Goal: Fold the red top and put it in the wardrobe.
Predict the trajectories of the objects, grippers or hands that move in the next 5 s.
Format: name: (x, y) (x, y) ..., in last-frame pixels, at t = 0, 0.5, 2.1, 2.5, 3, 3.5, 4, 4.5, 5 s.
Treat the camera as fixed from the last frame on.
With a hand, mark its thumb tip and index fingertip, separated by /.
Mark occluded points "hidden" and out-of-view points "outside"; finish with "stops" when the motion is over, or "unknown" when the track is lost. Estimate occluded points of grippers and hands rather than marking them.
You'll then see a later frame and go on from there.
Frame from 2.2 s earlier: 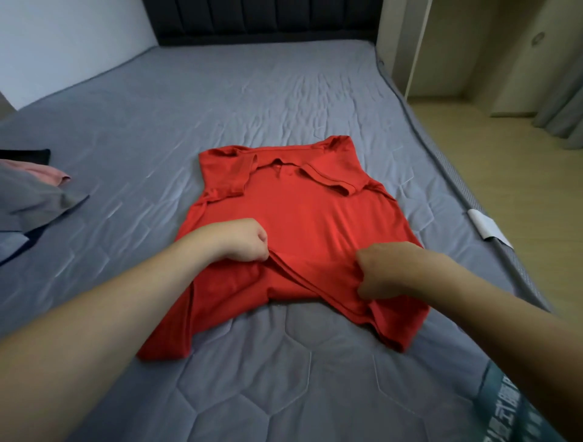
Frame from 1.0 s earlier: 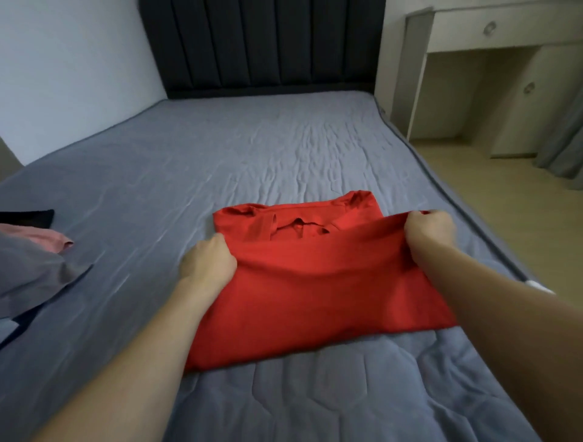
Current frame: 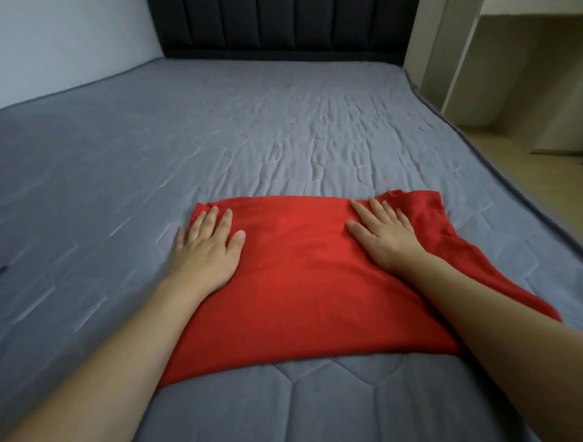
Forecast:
red top: (323, 283) (307, 276) (294, 318) (314, 337) (247, 305) (248, 313) (259, 304) (253, 304) (251, 311)
left hand: (240, 230)/(227, 208) (173, 296)/(191, 292) outside outside (119, 294)/(105, 322) (94, 307)/(82, 325) (231, 439)/(199, 286) outside/(205, 310) (216, 239)/(196, 250)
right hand: (349, 225)/(348, 204) (306, 203)/(307, 190) (498, 226)/(481, 248) (465, 214)/(432, 214) (269, 166)/(280, 179) (245, 193)/(253, 207) (224, 226)/(253, 235) (227, 219)/(269, 218) (269, 234)/(305, 246)

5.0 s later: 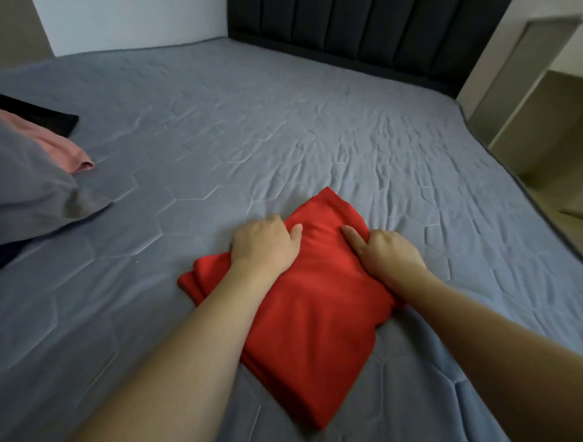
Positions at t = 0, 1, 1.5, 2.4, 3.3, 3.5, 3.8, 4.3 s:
red top: (305, 296) (222, 24) hidden hidden hidden hidden hidden hidden
left hand: (300, 222)/(273, 228) (118, 46)/(81, 94) unknown
right hand: (346, 229)/(369, 248) (274, 19)/(274, 43) unknown

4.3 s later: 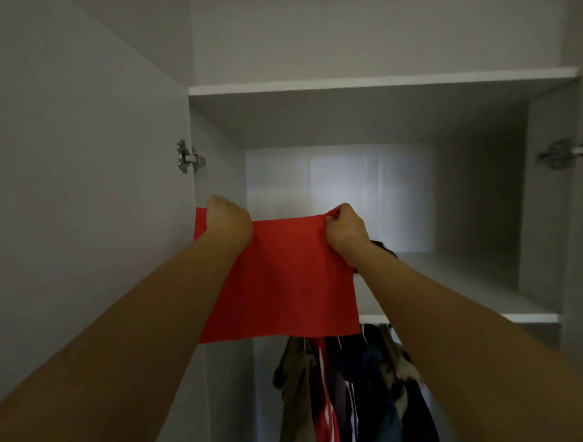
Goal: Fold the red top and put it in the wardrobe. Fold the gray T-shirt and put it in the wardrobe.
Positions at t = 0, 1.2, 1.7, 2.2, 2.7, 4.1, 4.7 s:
red top: (282, 278) (286, 289) (267, 288) (267, 288) hidden hidden hidden
left hand: (240, 220)/(231, 222) (265, 269)/(250, 264) (349, 272)/(342, 259) outside unknown
right hand: (331, 214)/(330, 214) (319, 261)/(320, 269) (423, 281)/(430, 270) outside unknown

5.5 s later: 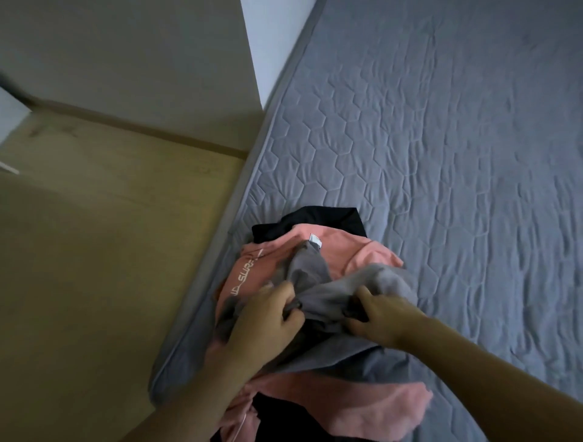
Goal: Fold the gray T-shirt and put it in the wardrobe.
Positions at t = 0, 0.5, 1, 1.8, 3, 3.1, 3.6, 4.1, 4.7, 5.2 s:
gray printed T-shirt: (332, 324) (415, 375) hidden hidden hidden hidden hidden outside outside outside
left hand: (296, 309)/(284, 310) (394, 244)/(470, 171) unknown
right hand: (344, 319)/(357, 302) (446, 285)/(457, 286) unknown

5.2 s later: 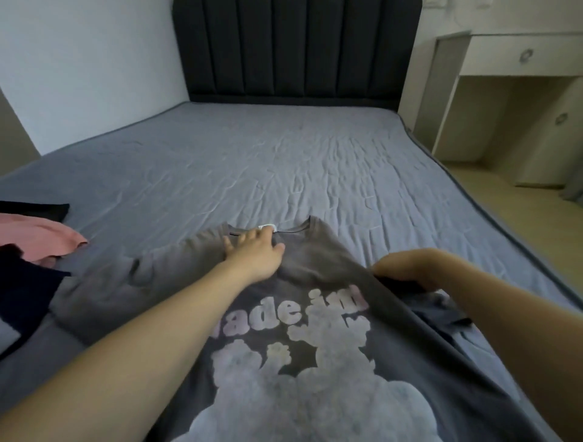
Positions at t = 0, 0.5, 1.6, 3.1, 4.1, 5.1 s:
gray printed T-shirt: (301, 355) (316, 345) (339, 309) (379, 298) (343, 360) (343, 360)
left hand: (279, 242)/(270, 228) (332, 241)/(320, 236) (341, 218)/(339, 202) (433, 224)/(427, 199) (351, 312)/(337, 282) (190, 316)/(171, 294)
right hand: (365, 287)/(373, 299) (431, 258)/(443, 264) (473, 233)/(469, 251) (482, 225)/(482, 205) (424, 301)/(436, 277) (305, 319)/(309, 293)

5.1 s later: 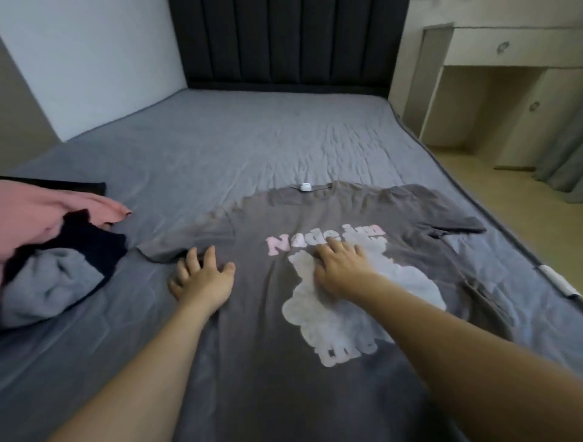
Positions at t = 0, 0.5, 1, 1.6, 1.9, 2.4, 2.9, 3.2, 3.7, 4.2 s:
gray printed T-shirt: (342, 292) (342, 271) (344, 275) (344, 279) (346, 274) (356, 276) (352, 279) (350, 278) (345, 277) (344, 270)
left hand: (228, 261)/(210, 247) (174, 227)/(179, 235) (159, 267)/(134, 255) (173, 246)/(172, 243) (230, 194)/(239, 197) (240, 231)/(227, 213) (274, 196)/(264, 194) (274, 205)/(267, 204) (293, 233)/(284, 218) (396, 201)/(393, 189)
right hand: (317, 258)/(318, 243) (241, 252)/(247, 231) (244, 265)/(247, 241) (239, 302)/(226, 274) (299, 255)/(303, 238) (286, 276)/(280, 267) (297, 248)/(301, 261) (306, 249)/(309, 260) (332, 228)/(331, 229) (451, 226)/(474, 224)

